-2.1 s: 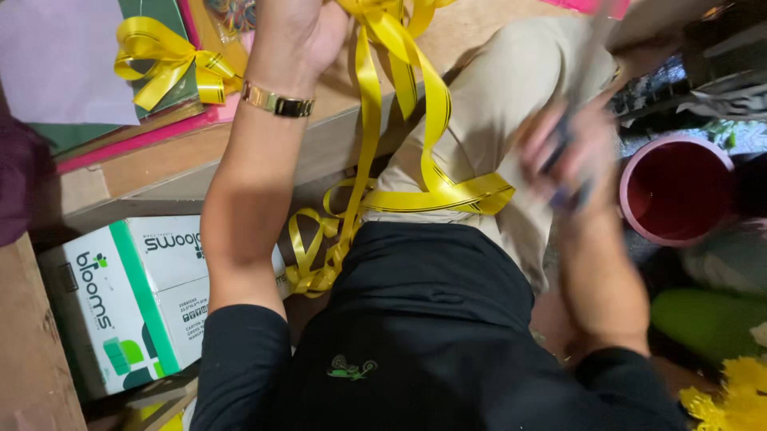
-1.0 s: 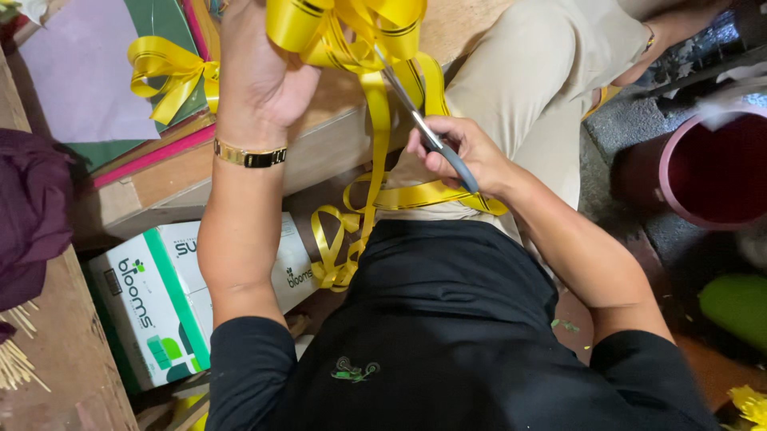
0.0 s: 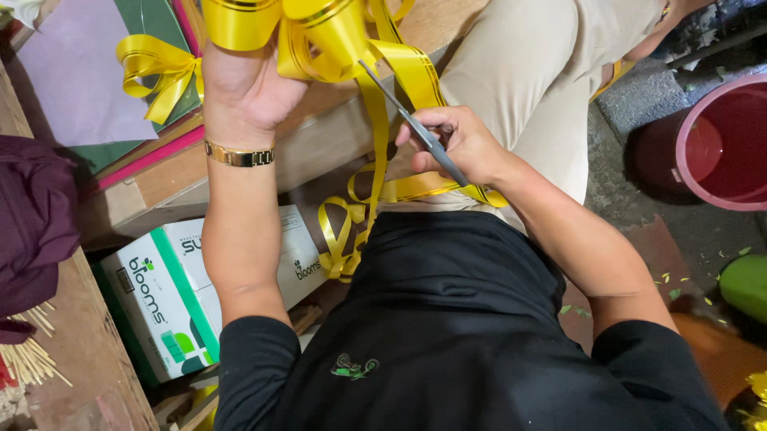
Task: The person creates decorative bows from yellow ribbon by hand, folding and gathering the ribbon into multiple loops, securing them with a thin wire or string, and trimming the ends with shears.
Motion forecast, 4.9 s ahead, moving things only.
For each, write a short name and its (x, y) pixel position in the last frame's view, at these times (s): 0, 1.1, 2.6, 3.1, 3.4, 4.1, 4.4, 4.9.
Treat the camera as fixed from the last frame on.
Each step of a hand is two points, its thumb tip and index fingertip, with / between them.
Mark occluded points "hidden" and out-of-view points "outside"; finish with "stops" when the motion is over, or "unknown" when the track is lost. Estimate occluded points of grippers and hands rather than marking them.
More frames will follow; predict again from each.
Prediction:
blue-handled scissors: (416, 127) (441, 152) (511, 181) (528, 179) (513, 168) (549, 188) (546, 89) (495, 71)
finished yellow ribbon bow: (302, 34) (319, 54) hidden outside stops
long yellow ribbon: (419, 187) (419, 187) (419, 187) (419, 187) (419, 187) (436, 203) (273, 166) (219, 238)
right hand: (405, 167)/(402, 145) (421, 188)/(436, 174) (475, 215)/(480, 203) (482, 207)/(494, 197) (491, 186)/(511, 179) (524, 168)/(536, 187) (502, 129)/(555, 84) unknown

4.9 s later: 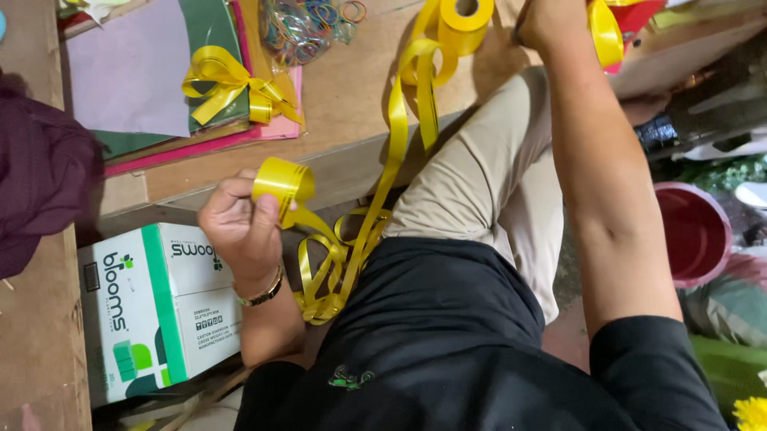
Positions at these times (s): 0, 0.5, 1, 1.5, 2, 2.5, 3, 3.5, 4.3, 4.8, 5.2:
blue-handled scissors: (527, 95) (497, 44) stops
long yellow ribbon: (285, 186) (350, 152) (334, 200) (337, 254) (371, 250) (482, 211) (397, 203) (457, 162) (480, 165) (454, 159) (457, 165)
left hand: (274, 191)/(270, 197) (349, 156)/(351, 145) (285, 197)/(287, 192) (354, 267)/(336, 258) (312, 248)/(293, 247) (403, 243)/(387, 156) (299, 151)/(320, 132) (429, 181)/(436, 182) (461, 178)/(464, 168) (443, 161)/(439, 162) (449, 171)/(446, 170)

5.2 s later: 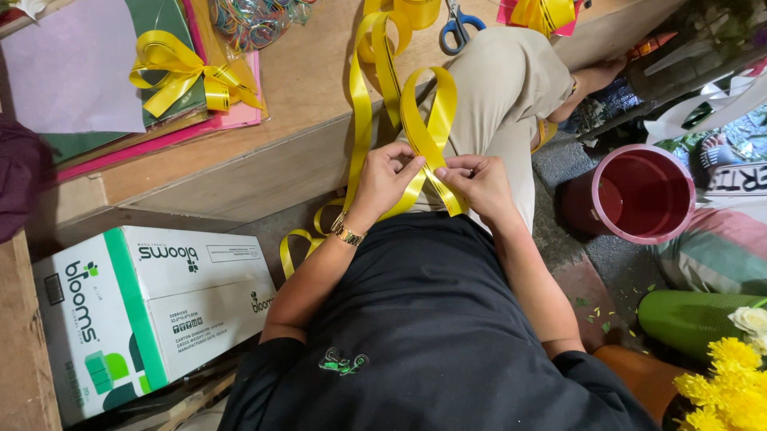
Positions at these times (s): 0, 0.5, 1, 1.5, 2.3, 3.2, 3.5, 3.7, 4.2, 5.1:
long yellow ribbon: (429, 146) (444, 149) (436, 149) (438, 150) (449, 161) (455, 178) (454, 180) (449, 186) (450, 198) (316, 92)
left hand: (424, 157)/(421, 156) (424, 171)/(425, 163) (423, 162)/(420, 160) (424, 164)/(420, 162) (432, 166)/(428, 167) (434, 179)/(434, 182) (429, 173)/(433, 182) (433, 180)/(428, 186) (437, 194)/(436, 186) (299, 78)/(302, 97)
right hand: (440, 171)/(442, 165) (445, 155)/(447, 154) (437, 163)/(441, 160) (435, 165)/(446, 161) (432, 173)/(444, 164) (441, 182)/(454, 164) (443, 182)/(454, 173) (440, 191)/(446, 179) (445, 199)/(446, 191) (496, 245)/(457, 174)

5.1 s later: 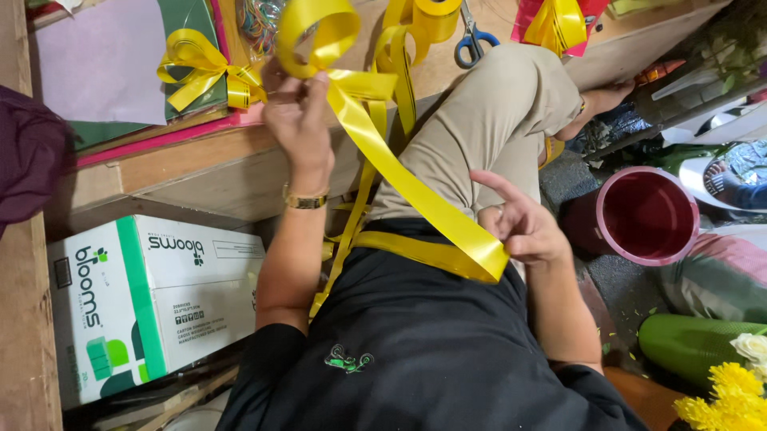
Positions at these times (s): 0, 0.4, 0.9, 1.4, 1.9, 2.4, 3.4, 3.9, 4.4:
long yellow ribbon: (342, 90) (372, 89) (405, 105) (425, 159) (431, 163) (429, 168) (435, 129) (428, 149) (429, 150)
left hand: (325, 76)/(326, 94) (347, 88)/(342, 76) (378, 110)/(382, 107) (412, 151)/(413, 147) (431, 172)/(428, 164) (434, 175)/(427, 170) (403, 135)/(404, 134) (411, 160)/(408, 158) (419, 161)/(415, 162)
right hand: (507, 247)/(471, 177) (489, 197)/(489, 190) (448, 218)/(445, 183) (439, 178)/(437, 174) (429, 173)/(436, 166) (432, 176)/(439, 170) (399, 213)/(389, 191) (422, 165)/(425, 158) (424, 161)/(430, 158)

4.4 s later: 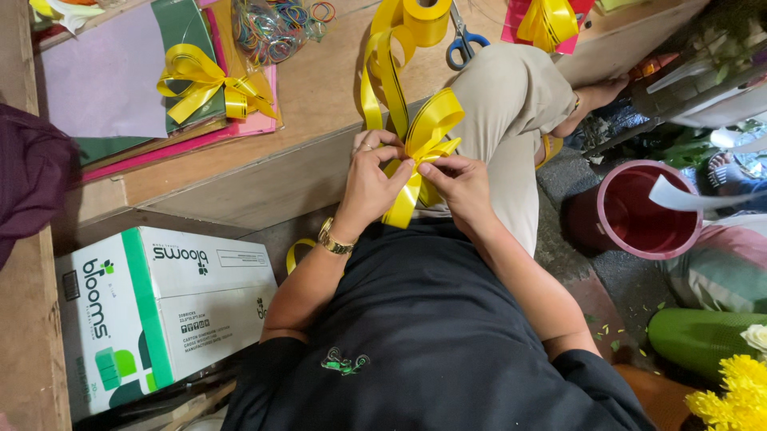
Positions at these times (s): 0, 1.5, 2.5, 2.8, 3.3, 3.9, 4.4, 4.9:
long yellow ribbon: (419, 153) (392, 140) (246, 120) (380, 128) (344, 152) (370, 137) (381, 127) (360, 143)
left hand: (410, 165)/(406, 165) (384, 157)/(386, 152) (223, 132)/(228, 130) (346, 136)/(347, 133) (294, 160)/(289, 154) (323, 139)/(330, 134) (334, 139)/(341, 133) (323, 155)/(324, 147)
right hand: (416, 164)/(422, 161) (413, 180)/(437, 113) (655, 142)/(692, 95) (416, 200)/(415, 141) (457, 163)/(449, 145) (396, 220)/(389, 160) (390, 201)/(403, 142) (439, 185)/(432, 161)

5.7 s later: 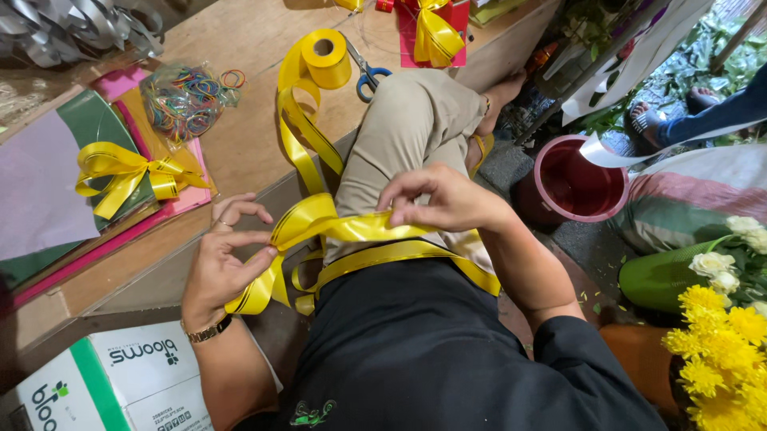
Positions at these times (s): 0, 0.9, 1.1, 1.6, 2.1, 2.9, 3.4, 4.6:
long yellow ribbon: (288, 237) (269, 206) (261, 206) (315, 179) (321, 182) (346, 181) (346, 182) (358, 180)
left hand: (276, 253)/(279, 246) (259, 227)/(264, 210) (254, 215)/(257, 202) (313, 191)/(314, 199) (321, 204)/(318, 208) (340, 190)/(341, 196) (343, 194)/(338, 183) (352, 197)/(348, 202)
right hand: (393, 223)/(382, 213) (374, 232)/(372, 194) (379, 237)/(381, 200) (369, 225)/(382, 168) (390, 169)/(394, 162) (360, 197)/(368, 187) (356, 194)/(362, 188) (358, 193)/(359, 183)

